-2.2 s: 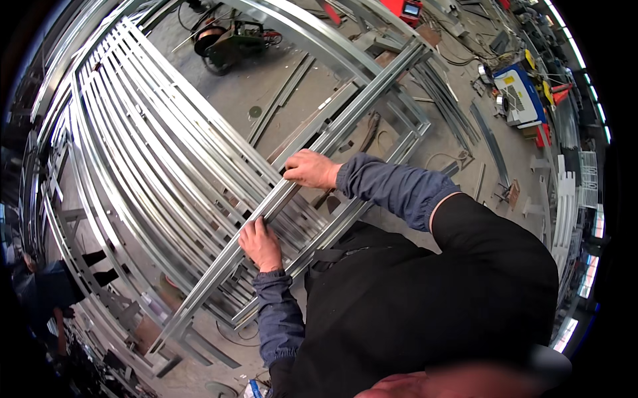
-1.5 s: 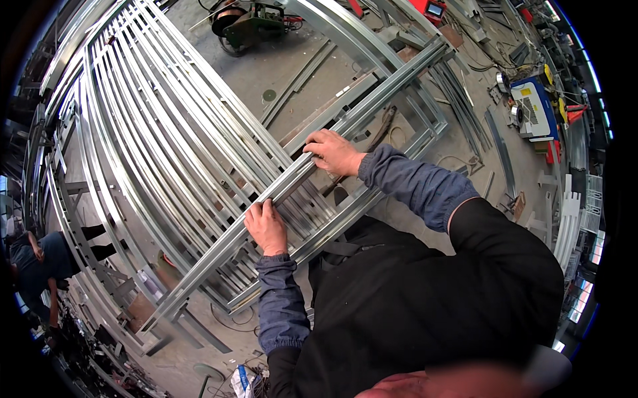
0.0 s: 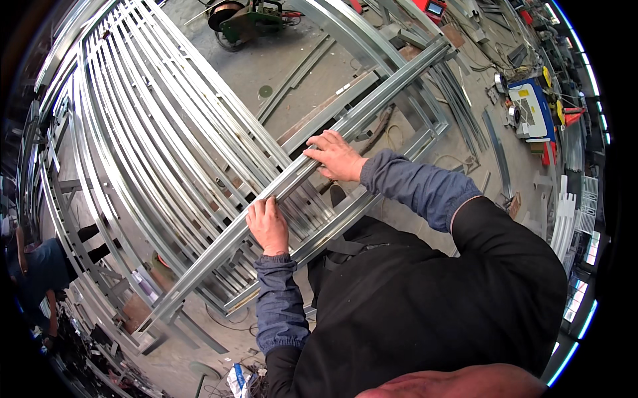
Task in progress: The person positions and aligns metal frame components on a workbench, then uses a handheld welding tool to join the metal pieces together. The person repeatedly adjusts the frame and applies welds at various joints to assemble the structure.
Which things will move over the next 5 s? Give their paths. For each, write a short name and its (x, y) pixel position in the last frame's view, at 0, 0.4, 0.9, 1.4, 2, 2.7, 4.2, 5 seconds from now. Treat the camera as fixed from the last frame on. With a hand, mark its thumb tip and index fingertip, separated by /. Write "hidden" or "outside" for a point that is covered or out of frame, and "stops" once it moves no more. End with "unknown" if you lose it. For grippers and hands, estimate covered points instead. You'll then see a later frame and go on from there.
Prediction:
long galvanized steel tube: (290, 174) (287, 176) (285, 172) (248, 170) stops
left hand: (275, 204)/(273, 198) (274, 205)/(271, 198) (267, 207)/(263, 198) (297, 214)/(295, 204) (373, 182)/(373, 174) (461, 135)/(458, 131) (430, 137)/(422, 134) (449, 98)/(440, 95)
right hand: (320, 167)/(306, 151) (317, 167)/(304, 155) (307, 169)/(292, 152) (430, 154)/(430, 153) (445, 164)/(444, 162) (464, 176)/(464, 176) (470, 10)/outside (468, 25)/(468, 31)

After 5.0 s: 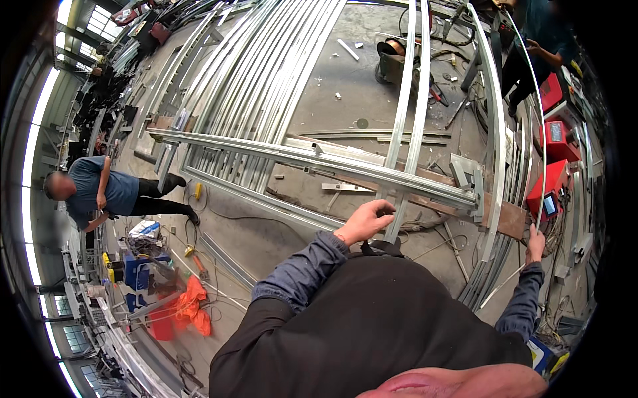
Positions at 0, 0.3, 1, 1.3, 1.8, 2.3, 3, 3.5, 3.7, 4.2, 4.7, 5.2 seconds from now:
long galvanized steel tube: (543, 149) (516, 124) (329, 128) (292, 153) (275, 159) (261, 151) (260, 151) (275, 152) (270, 153) (311, 160) stops
left hand: (392, 218)/(393, 211) (389, 199)/(393, 196) (334, 136)/(334, 132) (290, 149)/(293, 145) (245, 151)/(248, 148) (231, 140)/(233, 139) (229, 141)/(230, 139) (232, 139)/(230, 139) (240, 151)/(228, 139) (245, 155)/(250, 141) (248, 154)/(254, 139) (249, 153)/(256, 140)
right hand: (534, 222)/(531, 229) (488, 258)/(493, 261) (405, 273)/(415, 282) (408, 245)/(420, 245) (394, 200)/(402, 192) (355, 175)/(363, 167) (338, 168)/(346, 160) (336, 168)/(343, 160) (334, 170)/(340, 162) (323, 168)/(331, 163) (316, 167)/(325, 165) (316, 166)/(321, 161)

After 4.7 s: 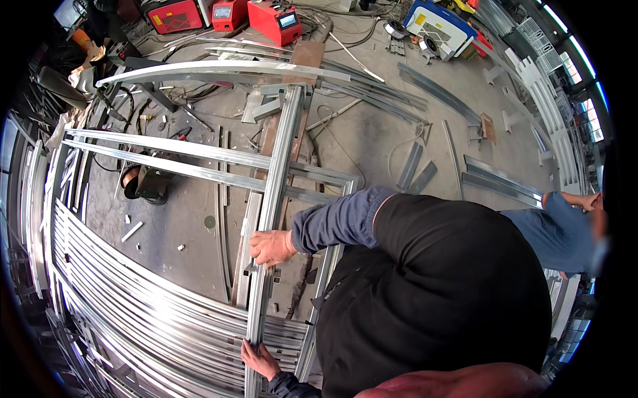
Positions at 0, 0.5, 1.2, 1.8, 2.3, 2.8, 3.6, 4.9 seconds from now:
left hand: (262, 345)/(243, 340) (261, 344)/(244, 337) (259, 343)/(244, 336) (258, 343)/(249, 334) (258, 341)/(252, 332) (258, 341)/(252, 332) (262, 312)/(257, 304) (263, 305)/(256, 301)
right hand: (270, 270)/(266, 260) (268, 271)/(262, 265) (265, 267)/(261, 263) (265, 231)/(255, 223) (281, 198)/(274, 191) (284, 191)/(274, 190) (288, 180)/(276, 180) (291, 135)/(279, 134)

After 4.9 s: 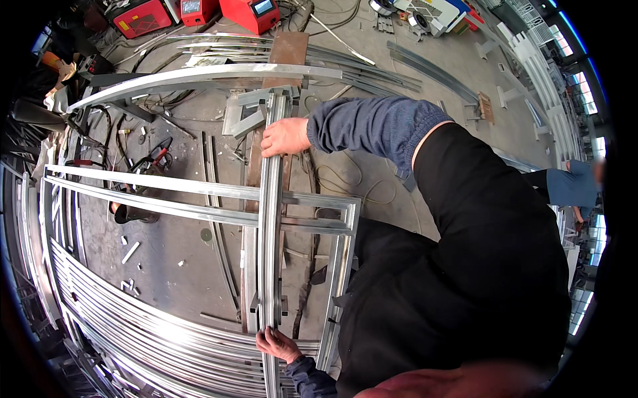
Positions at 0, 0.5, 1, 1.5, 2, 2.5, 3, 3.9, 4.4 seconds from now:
long galvanized steel tube: (270, 298) (268, 300) (261, 300) (263, 303) (274, 293) (271, 307) (269, 326) outside outside
left hand: (274, 331)/(266, 328) (275, 329)/(264, 327) (272, 333)/(265, 327) (272, 332)/(265, 327) (275, 327)/(268, 323) (275, 317)/(268, 311) (275, 311)/(266, 308) (323, 379)/(319, 379) (348, 394)/(346, 394)
right hand: (280, 154)/(265, 155) (280, 151)/(266, 153) (281, 161)/(275, 161) (281, 159)/(275, 159) (284, 159)/(263, 163) (282, 143)/(262, 147) (283, 145)/(258, 154) (231, 290)/(201, 298) outside

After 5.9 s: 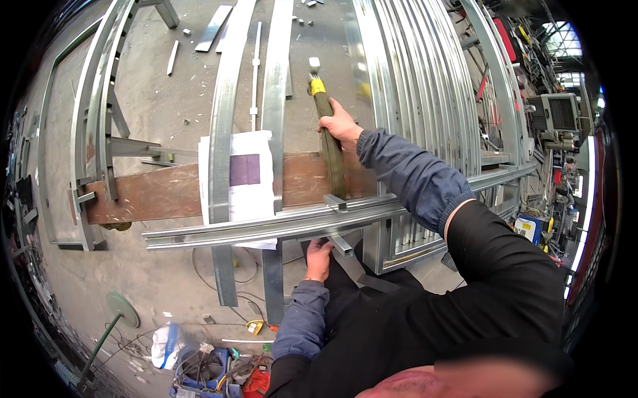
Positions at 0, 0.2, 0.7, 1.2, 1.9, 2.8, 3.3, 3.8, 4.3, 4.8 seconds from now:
silver welding gun with yellow-taped handle: (316, 80) (316, 63) (304, 65) (290, 61) (305, 73) (298, 119) (302, 144) (303, 177) (302, 193) (310, 203)
left hand: (331, 242)/(330, 234) (328, 247)/(324, 237) (307, 261)/(310, 257) (318, 90)/(304, 91) (308, 124)/(306, 109) (271, 258)/(271, 254) (312, 244)/(291, 238) (314, 224)/(304, 218) (315, 239)/(302, 234) (321, 250)/(311, 247)
right hand: (318, 123)/(323, 105) (320, 125)/(330, 94) (317, 150)/(317, 121) (310, 157)/(311, 130) (338, 64)/(317, 32) (319, 102)/(303, 92) (321, 129)/(300, 120) (321, 164)/(297, 153) (317, 186)/(292, 178) (316, 174)/(300, 170)

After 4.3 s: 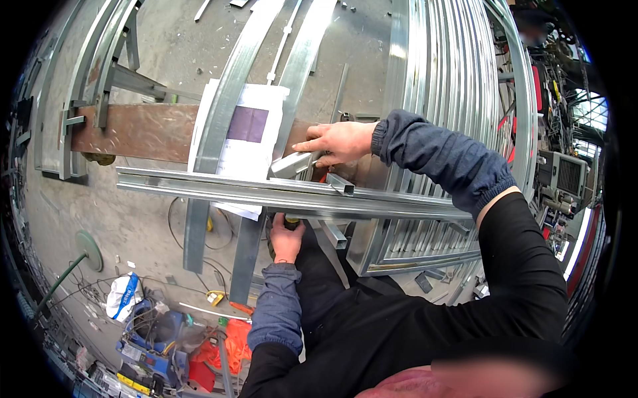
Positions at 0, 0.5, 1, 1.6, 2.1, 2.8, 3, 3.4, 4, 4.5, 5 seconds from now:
silver welding gun with yellow-taped handle: (301, 169) (305, 183) (279, 231) (263, 350) (484, 285) (531, 361) (532, 369) (536, 349) (530, 289) (529, 270) (529, 259)
left hand: (301, 222)/(288, 213) (304, 235)/(294, 229) (297, 270)/(287, 265) (315, 336)/(297, 335) (443, 312)/(446, 293) (507, 256)/(514, 248) (512, 243)/(517, 236) (514, 208)/(523, 198) (509, 206)/(512, 200) (509, 209)/(513, 204) (509, 211)/(512, 206)
right hand: (321, 164)/(296, 148) (324, 151)/(307, 142) (399, 128)/(382, 109) (421, 330)/(411, 330) (485, 320)/(492, 280) (528, 366)/(537, 349) (527, 374)/(537, 360) (533, 353)/(535, 343) (532, 293)/(526, 285) (529, 278)/(525, 269) (529, 265)/(524, 260)

